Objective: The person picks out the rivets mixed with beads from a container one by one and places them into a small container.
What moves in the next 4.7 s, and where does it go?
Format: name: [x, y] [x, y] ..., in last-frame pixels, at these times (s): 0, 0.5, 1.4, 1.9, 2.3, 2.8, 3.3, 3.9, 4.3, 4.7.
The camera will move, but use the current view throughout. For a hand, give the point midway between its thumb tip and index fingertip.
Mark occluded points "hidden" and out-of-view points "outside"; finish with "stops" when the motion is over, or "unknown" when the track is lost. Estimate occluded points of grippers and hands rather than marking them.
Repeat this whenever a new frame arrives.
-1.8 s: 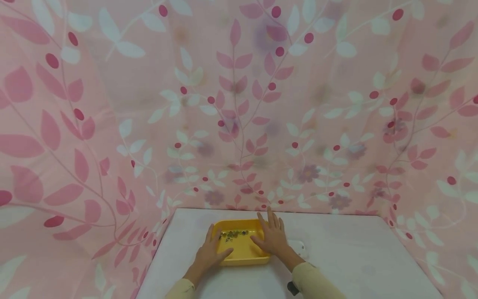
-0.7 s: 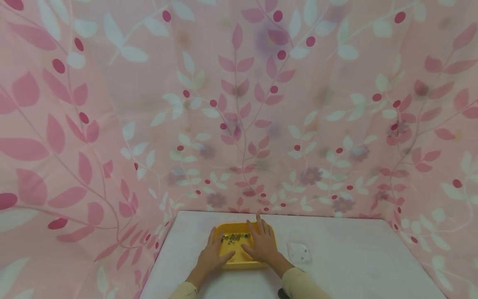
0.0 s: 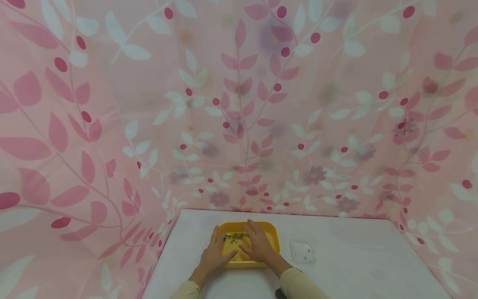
right hand: [239, 236] [240, 244] [234, 247] [237, 248] stops

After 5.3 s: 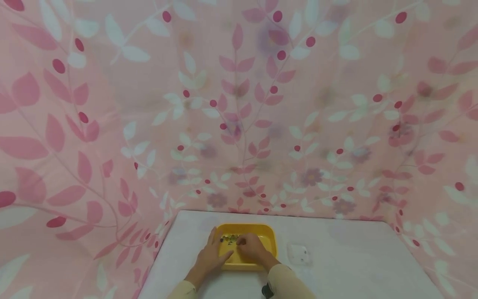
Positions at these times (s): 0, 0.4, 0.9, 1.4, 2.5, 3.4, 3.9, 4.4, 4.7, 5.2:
small metal rivet: [238, 243] [243, 241] [246, 240] [249, 240] [264, 234] [280, 231] [289, 233] [293, 235] [296, 237] [299, 238]
right hand: [236, 248] [239, 246] [244, 243] [247, 242] [262, 236] [278, 234] [287, 235] [293, 238] [296, 238] [297, 239]

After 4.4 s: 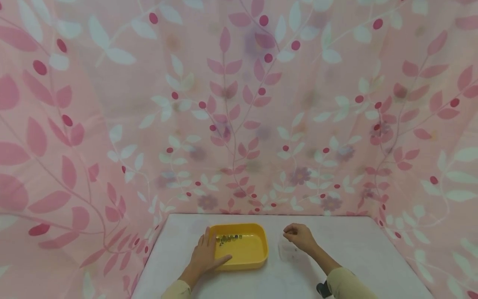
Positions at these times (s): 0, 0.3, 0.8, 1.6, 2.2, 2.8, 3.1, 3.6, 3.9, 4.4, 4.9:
right hand: [284, 236] [286, 236] [288, 237] [290, 241] [289, 241] [289, 242] [289, 242] [289, 241] [291, 227] [271, 229] [257, 232]

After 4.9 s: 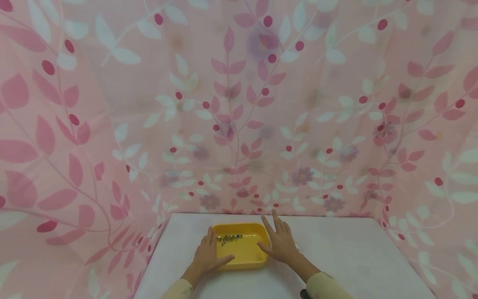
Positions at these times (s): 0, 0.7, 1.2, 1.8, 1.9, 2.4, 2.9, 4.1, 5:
right hand: [259, 232] [247, 233] [241, 235] [234, 236] [233, 237] [229, 239] [224, 242] [227, 250] [228, 250]

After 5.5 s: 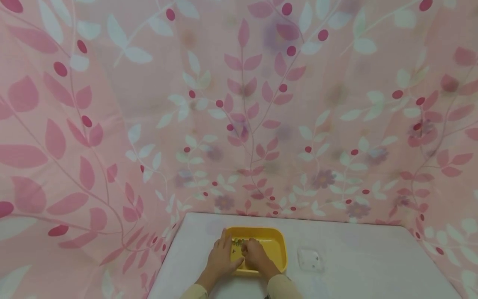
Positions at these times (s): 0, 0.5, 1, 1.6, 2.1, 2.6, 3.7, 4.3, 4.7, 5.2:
small metal rivet: hidden hidden [240, 246] [240, 242] [248, 242] [253, 240] [266, 242] [266, 241] [272, 237] [296, 241]
right hand: [241, 255] [239, 256] [239, 249] [240, 245] [246, 244] [252, 241] [264, 246] [264, 243] [270, 239] [294, 242]

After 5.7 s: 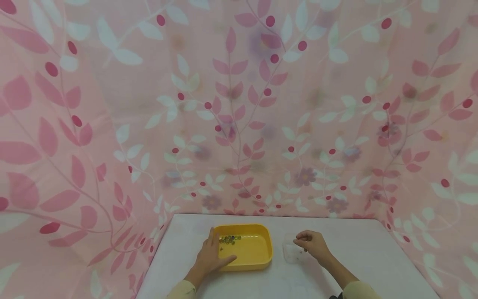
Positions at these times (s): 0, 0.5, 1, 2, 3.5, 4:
right hand: [294, 241] [295, 245] [295, 246] [273, 234] [248, 234] [239, 236]

